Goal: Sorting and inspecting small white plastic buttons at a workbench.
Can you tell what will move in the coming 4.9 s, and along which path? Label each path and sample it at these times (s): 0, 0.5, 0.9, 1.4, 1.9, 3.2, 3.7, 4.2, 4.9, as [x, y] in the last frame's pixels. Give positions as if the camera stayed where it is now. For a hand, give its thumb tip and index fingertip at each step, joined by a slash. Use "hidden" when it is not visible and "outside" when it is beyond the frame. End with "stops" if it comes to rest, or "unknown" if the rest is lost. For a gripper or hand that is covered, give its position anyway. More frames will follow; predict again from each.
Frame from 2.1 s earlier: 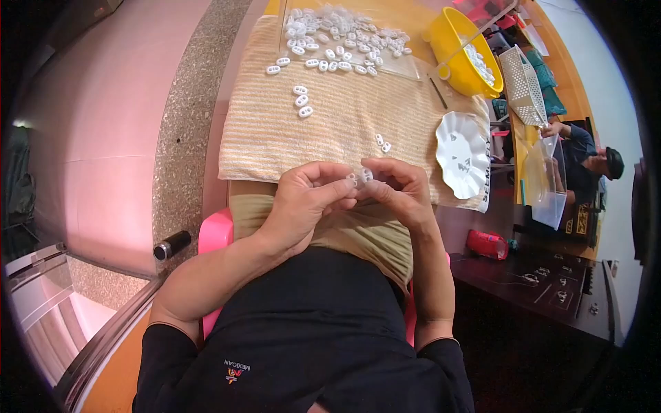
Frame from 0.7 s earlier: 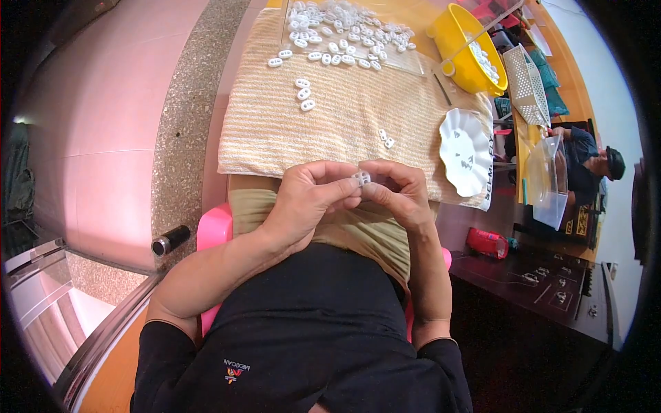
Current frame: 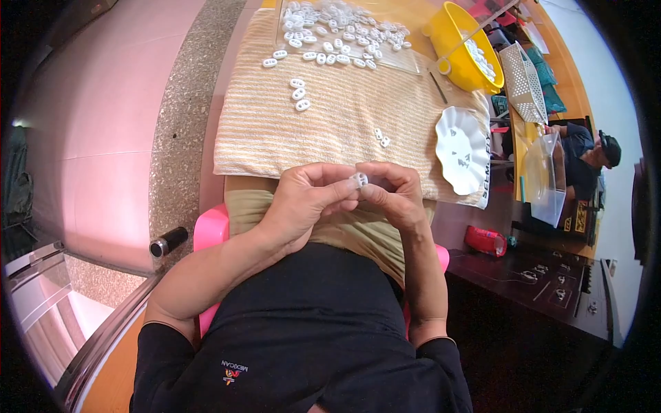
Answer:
white oval two-hole button: [302, 105] [302, 105] [302, 105] [302, 105] [302, 105] [302, 105] [301, 105] [314, 118] [314, 118]
left hand: [353, 182]/[356, 176] [354, 185]/[356, 180] [354, 186]/[352, 181] [358, 189]/[354, 185] [357, 193]/[352, 191] [356, 184]/[351, 182] [351, 180]/[348, 178] stops
right hand: [363, 189]/[357, 168] [363, 194]/[357, 173] [364, 194]/[358, 174] [368, 204]/[361, 180] [362, 206]/[357, 183] [455, 78]/[459, 69] [314, 108]/[312, 96] [350, 111]/[351, 97] [378, 137]/[378, 133]

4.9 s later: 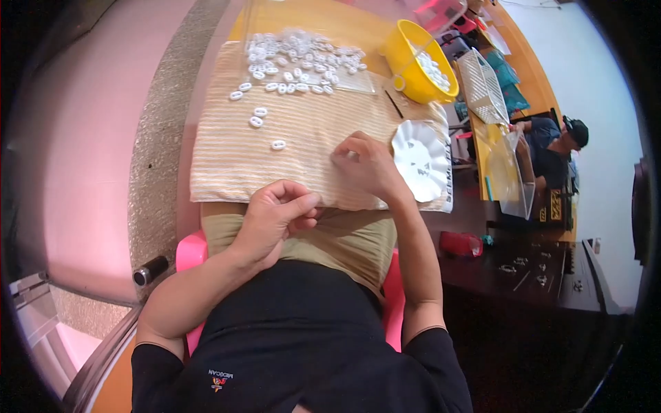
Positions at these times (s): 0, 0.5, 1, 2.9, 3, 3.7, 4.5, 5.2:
left hand: [315, 198]/[310, 196] [309, 196]/[307, 191] [313, 198]/[317, 199] [326, 217]/[327, 206] [326, 217]/[327, 206] [322, 210]/[322, 201] [322, 207]/[321, 201] [323, 211]/[323, 206]
right hand: [339, 157]/[339, 154] [347, 156]/[347, 147] [326, 205]/[324, 192] [432, 162]/[429, 158] [432, 162]/[429, 159] [374, 194]/[369, 183] [332, 205]/[333, 194] [336, 210]/[329, 206]

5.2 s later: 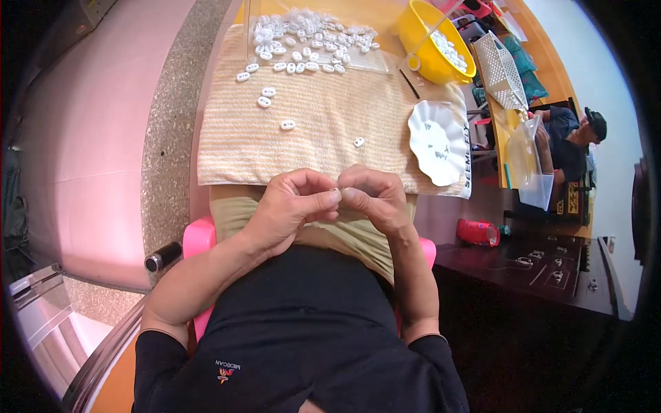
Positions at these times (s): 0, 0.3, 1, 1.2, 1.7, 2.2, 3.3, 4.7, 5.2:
right hand: [347, 193]/[340, 188] [347, 188]/[343, 187] [348, 188]/[342, 189] [347, 190]/[341, 190] [344, 189]/[340, 189] [346, 186]/[340, 187] [344, 190]/[340, 194] [346, 190]/[341, 189] [350, 157]/[347, 154]

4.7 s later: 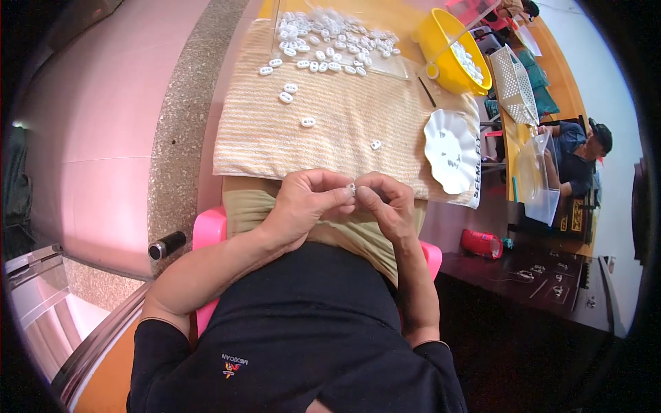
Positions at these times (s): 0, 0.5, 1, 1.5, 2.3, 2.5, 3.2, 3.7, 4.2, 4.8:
white oval two-hole button: [308, 122] [308, 122] [320, 122] [318, 132] [359, 167] [357, 169] [359, 172] [358, 176] [355, 181] [357, 184]
small white plastic insert: [351, 189] [352, 185] [350, 181] [347, 176] [343, 172] [344, 173] [344, 177] [345, 179] [348, 183] [350, 185]
right hand: [360, 191]/[355, 189] [367, 159]/[364, 155] [317, 126]/[315, 120] [326, 139]/[321, 130] [358, 179]/[354, 158] [357, 180]/[353, 160] [360, 182]/[355, 159] [359, 187]/[354, 165] [357, 194]/[352, 173] [356, 194]/[353, 177]

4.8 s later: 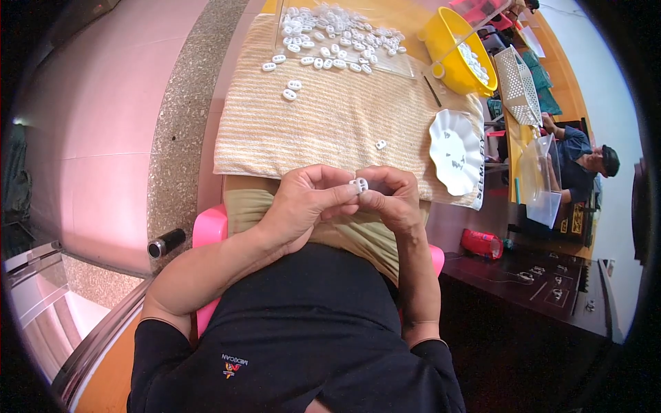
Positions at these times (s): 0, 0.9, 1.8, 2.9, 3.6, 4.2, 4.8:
white oval two-hole button: [362, 186] [364, 195] [369, 202] hidden hidden hidden hidden
left hand: [353, 187]/[352, 182] [359, 197]/[355, 196] [359, 200]/[356, 199] [356, 189]/[358, 186] [360, 195]/[360, 191] stops
right hand: [360, 195]/[357, 177] [361, 209]/[358, 186] [367, 209]/[371, 197] [339, 91]/[338, 83] [374, 47]/[375, 42] [366, 33]/[368, 32] [358, 33]/[364, 29]

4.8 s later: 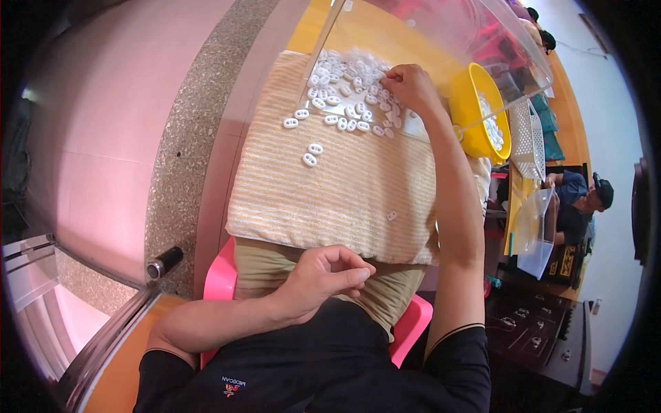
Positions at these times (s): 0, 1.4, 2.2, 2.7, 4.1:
small white plastic insert: [383, 81] [366, 256] [369, 267] [366, 271] [366, 277]
left hand: [365, 273]/[367, 269] [357, 261]/[360, 257] [362, 270]/[363, 264] [362, 274]/[366, 260] [364, 281]/[366, 271]
right hand: [384, 81]/[390, 75] [369, 266]/[370, 256] [371, 271]/[367, 259] [413, 258]/[412, 250] [466, 214]/[466, 209]

